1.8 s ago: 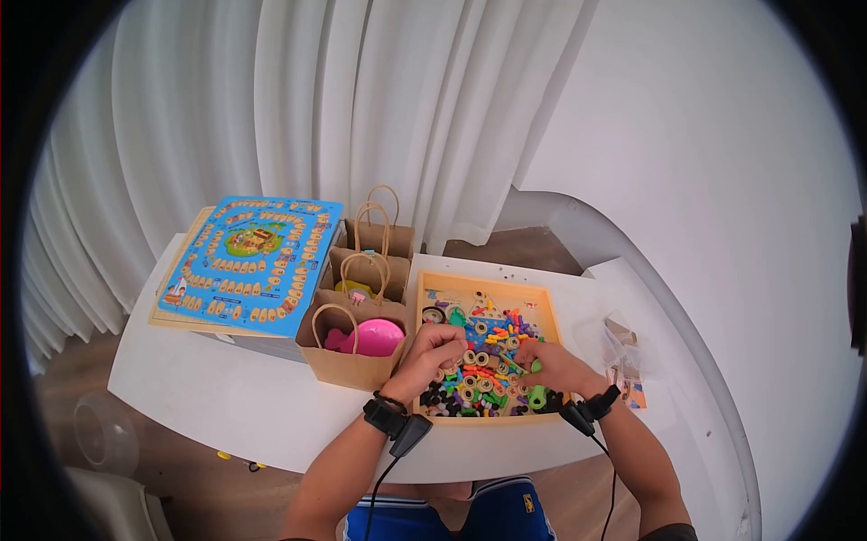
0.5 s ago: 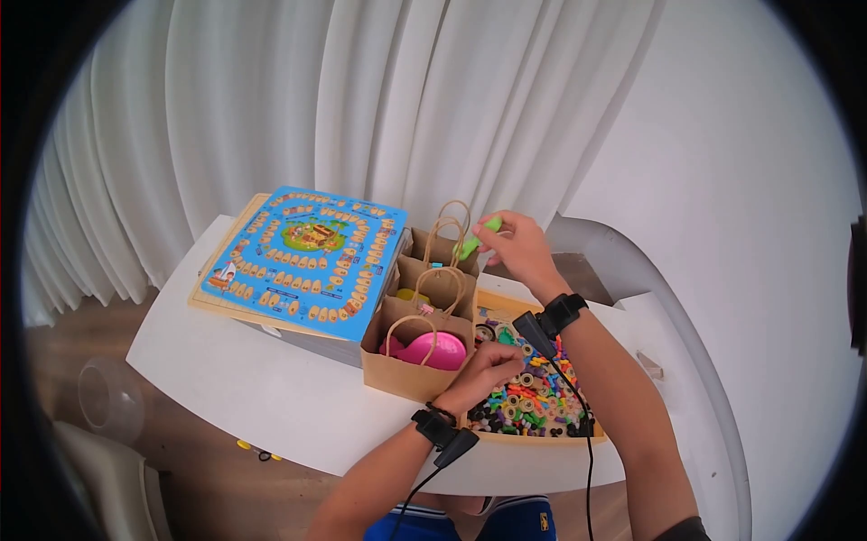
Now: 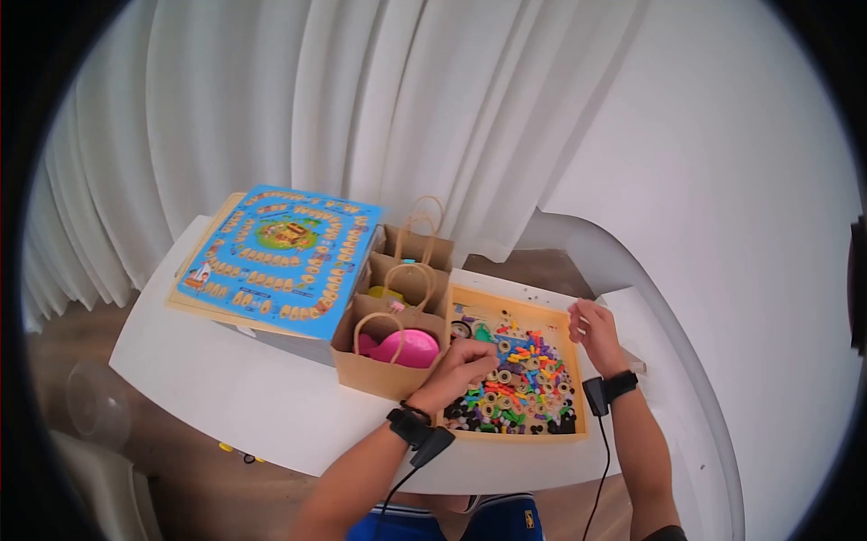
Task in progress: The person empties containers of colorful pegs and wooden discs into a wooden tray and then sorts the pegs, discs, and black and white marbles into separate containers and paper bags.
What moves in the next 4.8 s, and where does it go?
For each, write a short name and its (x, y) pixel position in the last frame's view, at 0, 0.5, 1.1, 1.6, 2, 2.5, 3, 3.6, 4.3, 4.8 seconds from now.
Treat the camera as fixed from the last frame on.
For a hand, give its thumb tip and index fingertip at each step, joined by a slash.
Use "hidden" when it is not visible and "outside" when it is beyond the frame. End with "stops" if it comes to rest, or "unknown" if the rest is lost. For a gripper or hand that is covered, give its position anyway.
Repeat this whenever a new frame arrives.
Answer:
teal green toy with round black-rimmed part: (478, 331) (478, 331) (478, 331) (478, 331) (478, 340) (453, 331) (451, 332) (459, 350) (493, 295) (384, 185)
left hand: (497, 361)/(482, 376) (495, 359)/(475, 373) (503, 351)/(503, 350) (481, 332)/(492, 319) (484, 328)/(487, 322) (458, 315)/(462, 310) (452, 333)/(456, 319) (465, 349)/(462, 339) (497, 284)/(496, 279) (377, 168)/(381, 165)
right hand: (577, 303)/(569, 313) (606, 329)/(602, 343) (605, 335)/(602, 347) (603, 335)/(600, 346) stops

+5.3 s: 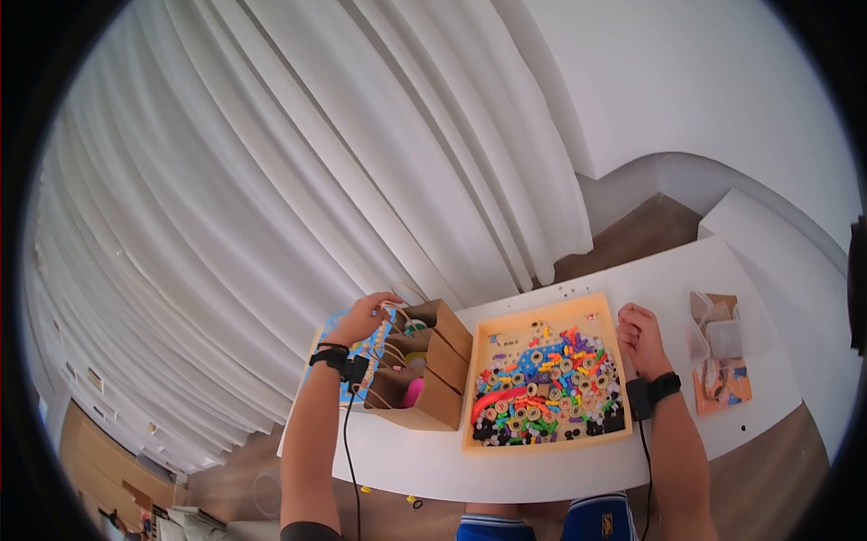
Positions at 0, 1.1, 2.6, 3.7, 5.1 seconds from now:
long red plastic toy: (496, 398) (496, 398) hidden (371, 322) hidden
left hand: (381, 311)/(396, 301) (491, 456)/(499, 439) (503, 398)/(503, 386) (362, 316)/(359, 306) (546, 383)/(546, 370)

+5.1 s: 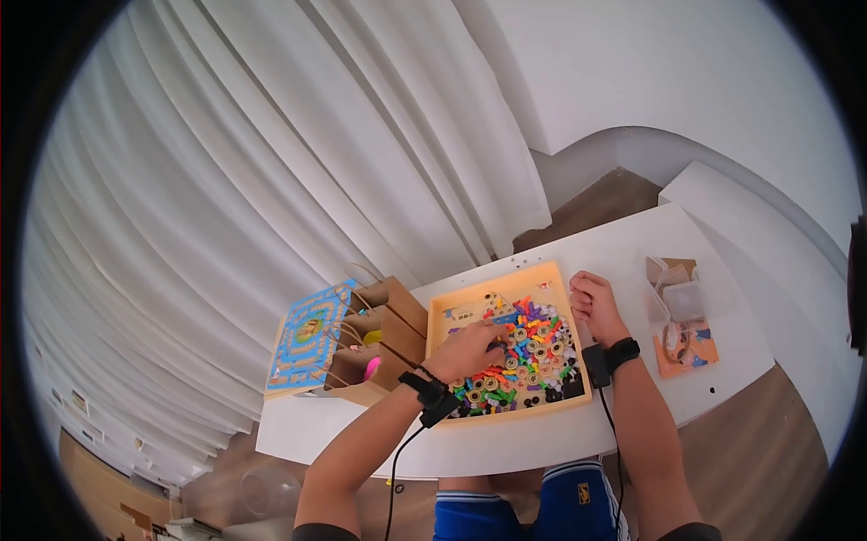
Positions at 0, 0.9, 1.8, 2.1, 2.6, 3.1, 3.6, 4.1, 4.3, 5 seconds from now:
small purple toy piece: hidden hidden (529, 353) (522, 354) (380, 278) hidden hidden hidden hidden hidden
left hand: (500, 353)/(500, 339) (486, 342)/(497, 332) (444, 333)/(448, 339) (438, 337)/(442, 345) (443, 344)/(445, 350) (443, 345)/(445, 350) (443, 345)/(445, 351) (444, 344)/(447, 351) (444, 345)/(448, 350) (439, 343)/(441, 352)
right hand: (575, 278)/(578, 290) (574, 279)/(577, 290) (541, 330)/(536, 324) (530, 365)/(524, 350) (381, 290)/(386, 279) (454, 325)/(456, 318) (464, 344)/(466, 336) (383, 285)/(383, 277) (441, 316)/(438, 303) (485, 327)/(483, 312)

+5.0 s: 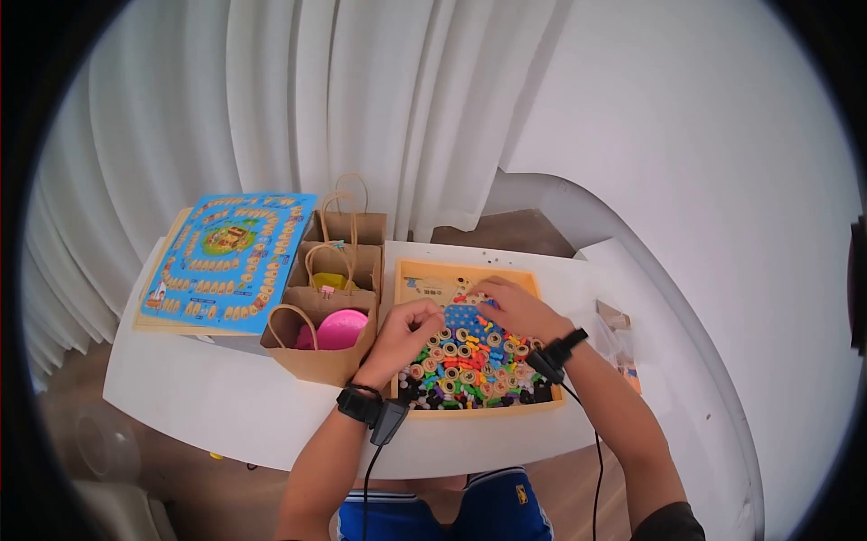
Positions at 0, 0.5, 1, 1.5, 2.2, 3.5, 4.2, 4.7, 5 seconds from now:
clear plastic box with hinged lid: (596, 329) (596, 329) (596, 329) (596, 329) (596, 329) (596, 329) (607, 310) (469, 282) (464, 289)
right hand: (479, 313)/(473, 297) (480, 337)/(469, 328) (509, 352)/(497, 339) (481, 318)/(473, 296) (434, 341)/(424, 324) (613, 355)/(597, 327) (617, 296)/(607, 287) (501, 231)/(495, 223) (477, 247)/(469, 239)

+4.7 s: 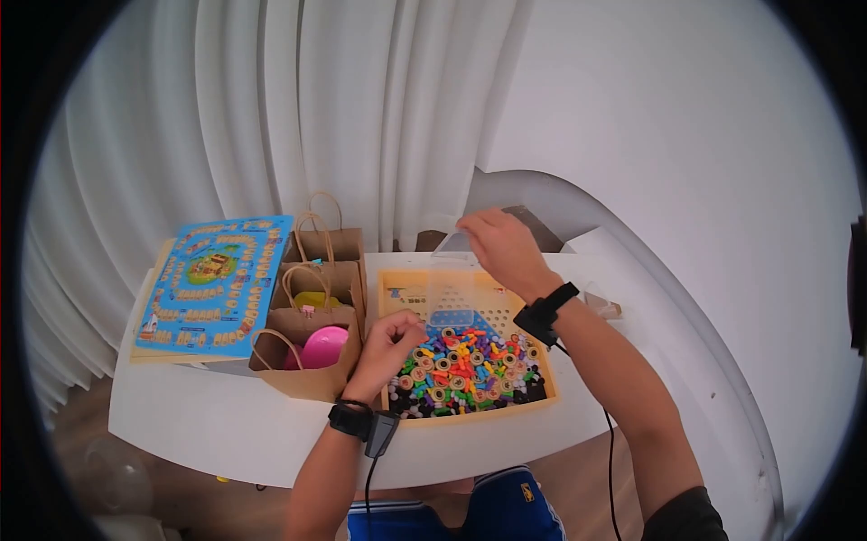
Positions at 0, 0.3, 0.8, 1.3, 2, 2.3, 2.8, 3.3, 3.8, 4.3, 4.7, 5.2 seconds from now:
clear plastic box with hinged lid: (451, 287) (447, 294) (447, 294) (449, 305) (445, 294) (446, 295) (447, 295) (449, 305) (450, 301) stops
right hand: (475, 234)/(468, 227) (453, 252)/(444, 245) (466, 274)/(453, 261) (443, 326)/(439, 298) (447, 322)/(434, 274) (453, 318)/(446, 293) (462, 334)/(462, 323) (461, 329)/(463, 325) (459, 314)/(447, 292) (451, 330)/(436, 282) (489, 291)/(480, 285) (555, 292)/(552, 300)

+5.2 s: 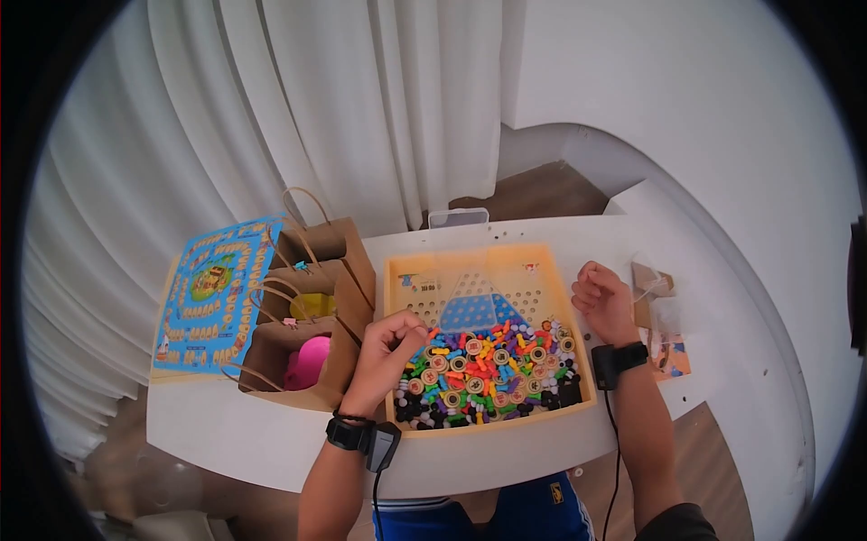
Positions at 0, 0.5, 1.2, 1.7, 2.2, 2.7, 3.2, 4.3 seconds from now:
left hand: (424, 328)/(424, 343) (420, 331)/(418, 344) (580, 480)/(555, 478) (557, 488)/(534, 481) stops
right hand: (592, 270)/(589, 280) (579, 277)/(574, 288) (577, 278)/(572, 289) (567, 288)/(563, 287) (439, 367)/(424, 356) (417, 382)/(405, 373) (421, 374)/(410, 363) (459, 319)/(450, 310)

